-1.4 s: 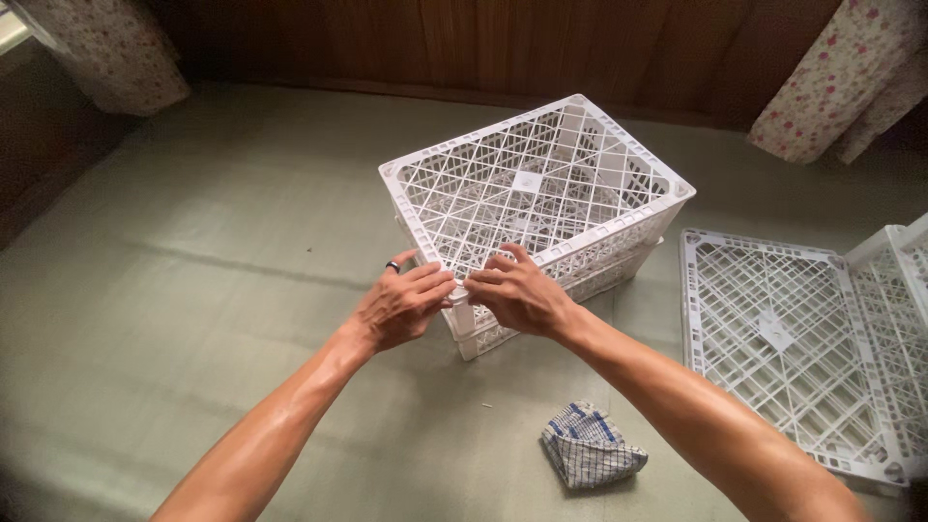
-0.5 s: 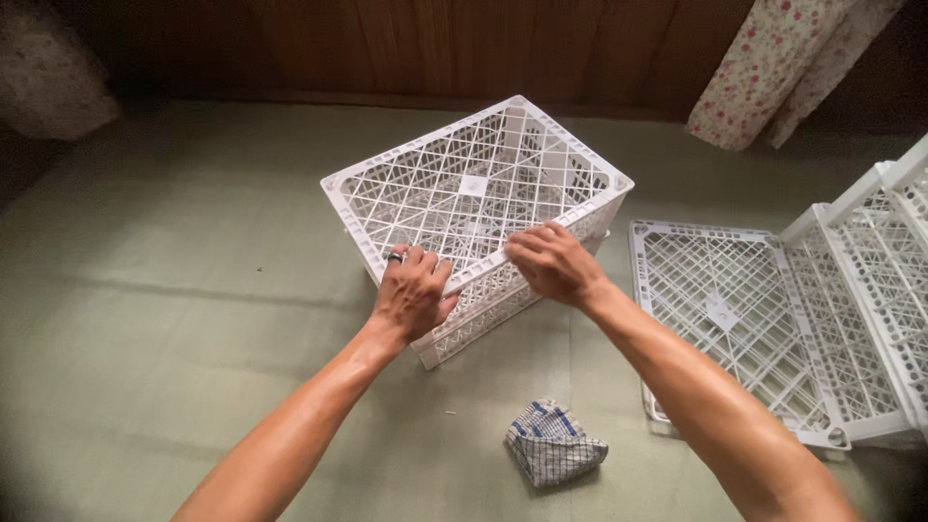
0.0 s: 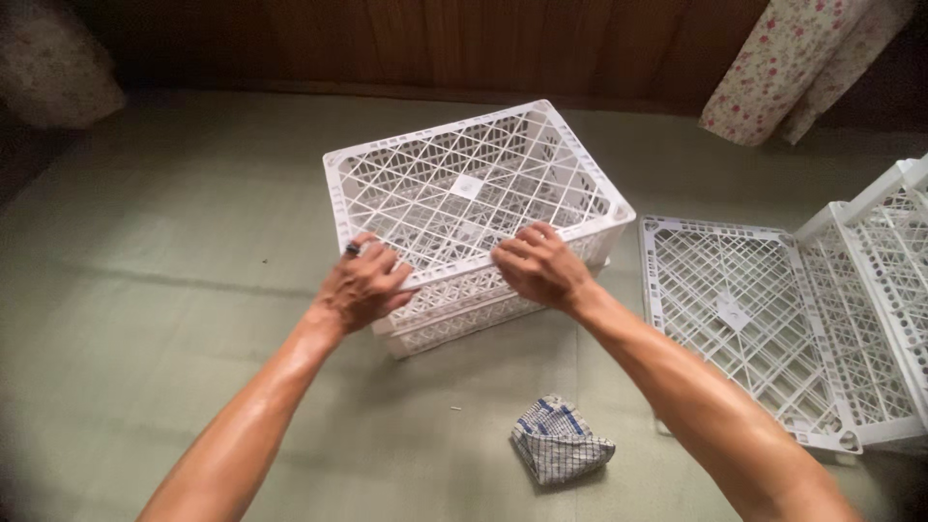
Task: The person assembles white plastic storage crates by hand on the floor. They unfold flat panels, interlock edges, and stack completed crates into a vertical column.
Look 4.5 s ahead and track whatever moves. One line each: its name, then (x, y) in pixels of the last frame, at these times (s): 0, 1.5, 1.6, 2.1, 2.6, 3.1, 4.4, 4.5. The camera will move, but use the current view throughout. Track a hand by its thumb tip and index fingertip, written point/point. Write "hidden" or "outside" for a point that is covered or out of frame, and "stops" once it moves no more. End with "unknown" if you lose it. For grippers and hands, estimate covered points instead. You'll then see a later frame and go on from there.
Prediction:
left hand: (413, 295)/(402, 274) (456, 271)/(460, 278) (453, 270)/(459, 276) (418, 285)/(413, 276) (411, 286)/(408, 280) (413, 284)/(411, 278) (479, 265)/(482, 266) (491, 263)/(485, 268)
right hand: (499, 261)/(496, 257) (494, 268)/(480, 266) (496, 270)/(479, 267) (477, 273)/(477, 264) (459, 275)/(460, 263) (459, 278)/(458, 266) (530, 255)/(519, 252) (526, 256)/(517, 255)

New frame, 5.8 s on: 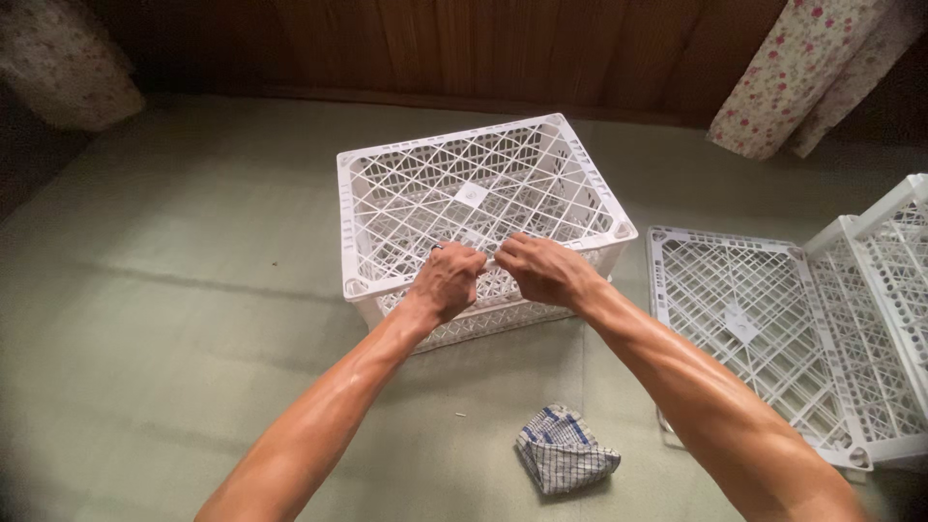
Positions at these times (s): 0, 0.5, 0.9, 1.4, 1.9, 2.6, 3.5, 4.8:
white plastic lattice crate stack: (476, 225) (470, 224) (458, 226) (436, 233) (439, 232) stops
left hand: (478, 265)/(469, 278) (469, 272)/(476, 255) (443, 268)/(453, 262) (441, 290)/(440, 273) (460, 275)/(466, 279) (464, 277)/(466, 279) (498, 289)/(497, 273) (514, 283)/(515, 284)
right hand: (518, 262)/(502, 257) (515, 265)/(518, 249) (549, 262)/(548, 250) (505, 289)/(513, 273) (493, 286)/(495, 279) (496, 286)/(498, 279) (540, 285)/(538, 276) (545, 290)/(545, 279)

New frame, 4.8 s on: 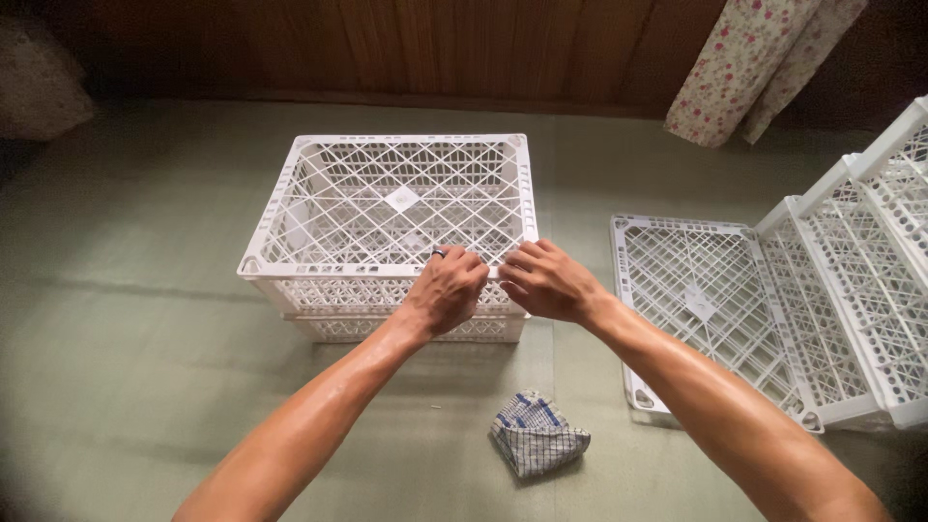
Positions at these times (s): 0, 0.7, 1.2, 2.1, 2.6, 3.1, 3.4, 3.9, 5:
left hand: (475, 279)/(475, 280) (484, 284)/(487, 284) (497, 290)/(493, 280) (507, 279)/(504, 279) (512, 281)/(505, 277) (485, 283)/(477, 280) (469, 282)/(471, 279) (466, 283)/(462, 284) (470, 270)/(465, 268)
right hand: (504, 285)/(504, 274) (513, 288)/(514, 280) (532, 283)/(526, 269) (539, 282)/(529, 280) (545, 279)/(528, 264) (532, 280)/(519, 269) (502, 283)/(496, 270) (488, 287)/(501, 283) (502, 283)/(500, 269)

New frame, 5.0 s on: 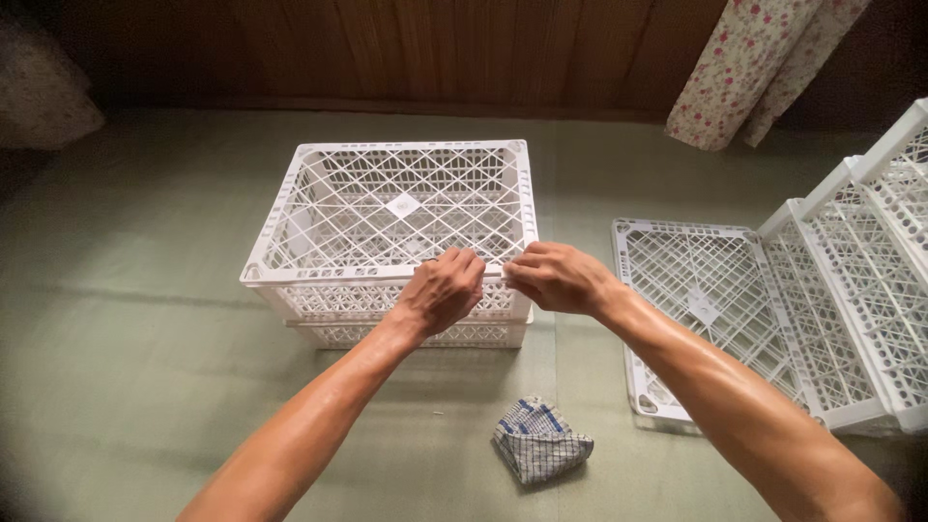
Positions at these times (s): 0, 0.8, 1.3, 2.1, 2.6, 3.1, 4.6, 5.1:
white plastic lattice crate stack: (405, 236) (406, 236) (404, 238) (403, 243) (383, 233) (418, 223) (425, 213) (439, 196)
left hand: (475, 275)/(470, 273) (487, 279)/(485, 258) (504, 335)/(491, 334) (496, 338)/(486, 343) (433, 339)/(433, 336) (388, 352)/(378, 333) (377, 323)/(360, 285) (397, 310)/(390, 276)
right hand: (507, 287)/(505, 274) (529, 276)/(537, 221) (551, 266)/(544, 264) (522, 303)/(527, 302) (481, 316)/(484, 323) (445, 331)/(449, 346) (442, 309)/(439, 289) (431, 290)/(422, 273)

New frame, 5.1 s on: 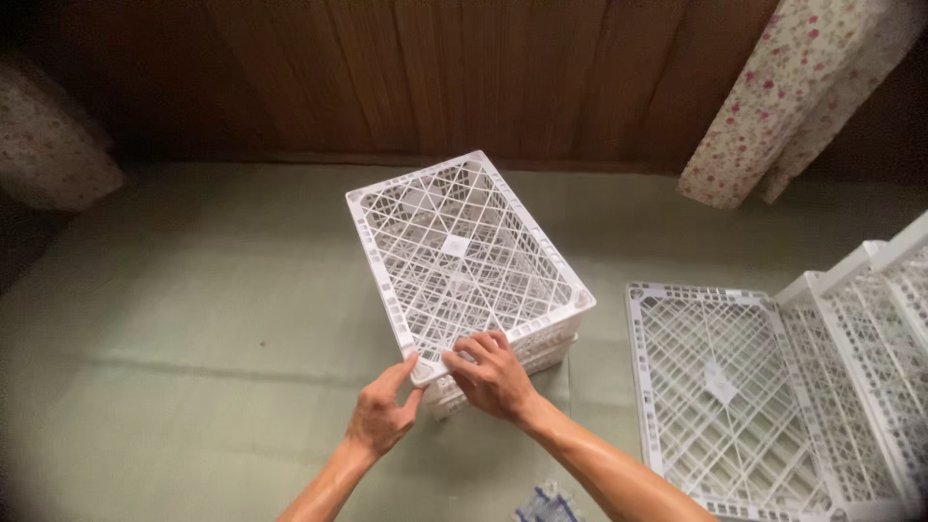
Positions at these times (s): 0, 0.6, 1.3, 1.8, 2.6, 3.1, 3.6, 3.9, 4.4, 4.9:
left hand: (420, 389)/(414, 355) (432, 377)/(431, 361) (423, 376)/(422, 362) (447, 364)/(445, 346) (475, 351)/(475, 340) (478, 353)/(479, 336) (479, 358)/(486, 334) (466, 360)/(474, 341) (482, 363)/(481, 339) (459, 354)/(460, 340)
right hand: (453, 371)/(445, 357) (455, 368)/(449, 353) (469, 357)/(458, 343) (475, 353)/(466, 338) (501, 343)/(491, 328) (509, 340)/(500, 323) (516, 337)/(506, 323) (511, 342)/(497, 328) (529, 337)/(530, 315) (505, 346)/(505, 327)

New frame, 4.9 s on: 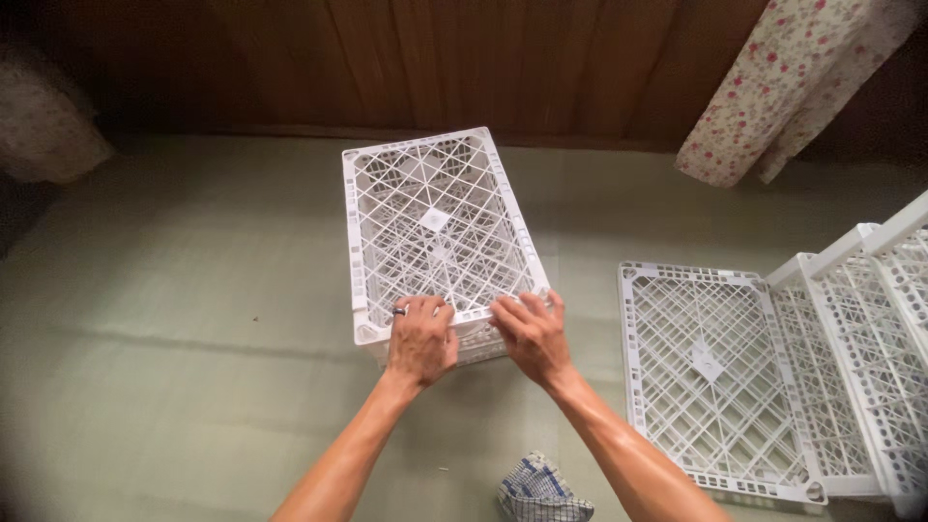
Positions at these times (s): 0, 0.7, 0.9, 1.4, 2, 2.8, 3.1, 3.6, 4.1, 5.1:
white plastic lattice crate stack: (439, 245) (437, 253) (437, 250) (422, 249) (419, 250) stops
left hand: (448, 332)/(448, 318) (476, 331)/(482, 317) (477, 331)/(483, 318) (486, 336)/(487, 316) (480, 334)/(486, 322) (486, 336)/(491, 317) (487, 333)/(492, 318) (485, 336)/(492, 323) (481, 339)/(495, 314) (482, 336)/(496, 314)
right hand: (493, 325)/(494, 306) (506, 322)/(505, 307) (515, 324)/(517, 298) (504, 330)/(511, 306) (497, 332)/(497, 312) (510, 334)/(497, 311) (506, 332)/(495, 313) (517, 297)/(515, 305) (496, 300)/(506, 309) (499, 299)/(514, 311)

